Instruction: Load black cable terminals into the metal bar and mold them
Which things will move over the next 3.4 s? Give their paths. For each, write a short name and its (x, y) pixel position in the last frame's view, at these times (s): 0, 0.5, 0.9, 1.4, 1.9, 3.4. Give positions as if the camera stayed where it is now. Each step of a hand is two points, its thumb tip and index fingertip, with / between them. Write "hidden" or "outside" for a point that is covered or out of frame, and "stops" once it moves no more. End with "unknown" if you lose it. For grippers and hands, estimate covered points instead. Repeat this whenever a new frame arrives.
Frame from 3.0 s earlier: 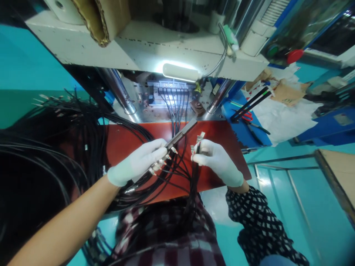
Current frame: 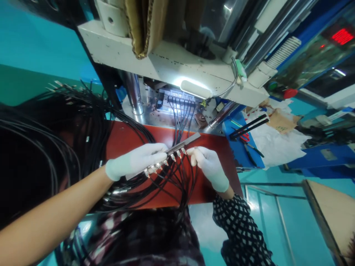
long metal bar: (171, 150) (160, 154) (155, 155) (149, 155) (139, 155) (130, 153)
bunch of black cables with bare metal terminals: (186, 188) (182, 192) (183, 194) (184, 194) (177, 199) (171, 206)
right hand: (193, 148)/(190, 159) (187, 152)/(185, 167) (189, 155)/(187, 161) (193, 155)/(192, 162) (177, 162)/(178, 163) (166, 167)/(167, 171)

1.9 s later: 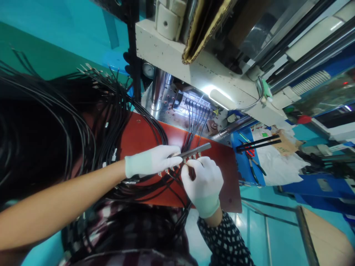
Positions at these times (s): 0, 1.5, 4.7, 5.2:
long metal bar: (182, 155) (167, 151) (248, 162) (248, 162)
bunch of black cables with bare metal terminals: (184, 201) (177, 207) (204, 193) (204, 193)
bunch of black cables with molded ends: (190, 136) (190, 136) (196, 153) (186, 192)
long metal bar: (196, 100) (196, 100) (191, 111) (192, 114)
left hand: (185, 159)/(172, 163) (183, 156)/(172, 160) (207, 141)/(207, 149) (204, 188)/(204, 196)
right hand: (188, 164)/(189, 165) (177, 167)/(178, 172) (199, 111)/(203, 112) (195, 120)/(198, 126)

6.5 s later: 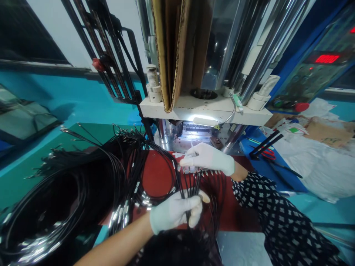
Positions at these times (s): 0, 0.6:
right hand: (178, 163)/(188, 169) (188, 165)/(187, 167)

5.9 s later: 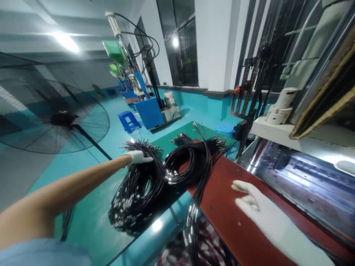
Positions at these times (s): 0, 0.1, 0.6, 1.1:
long metal bar: hidden hidden (303, 233) (320, 248)
left hand: (156, 157)/(145, 160) (158, 150)/(153, 152) (146, 171)/(151, 173) (270, 215)/(272, 215)
right hand: (236, 198)/(234, 185) (245, 199)/(242, 188) (301, 231)/(292, 217) outside

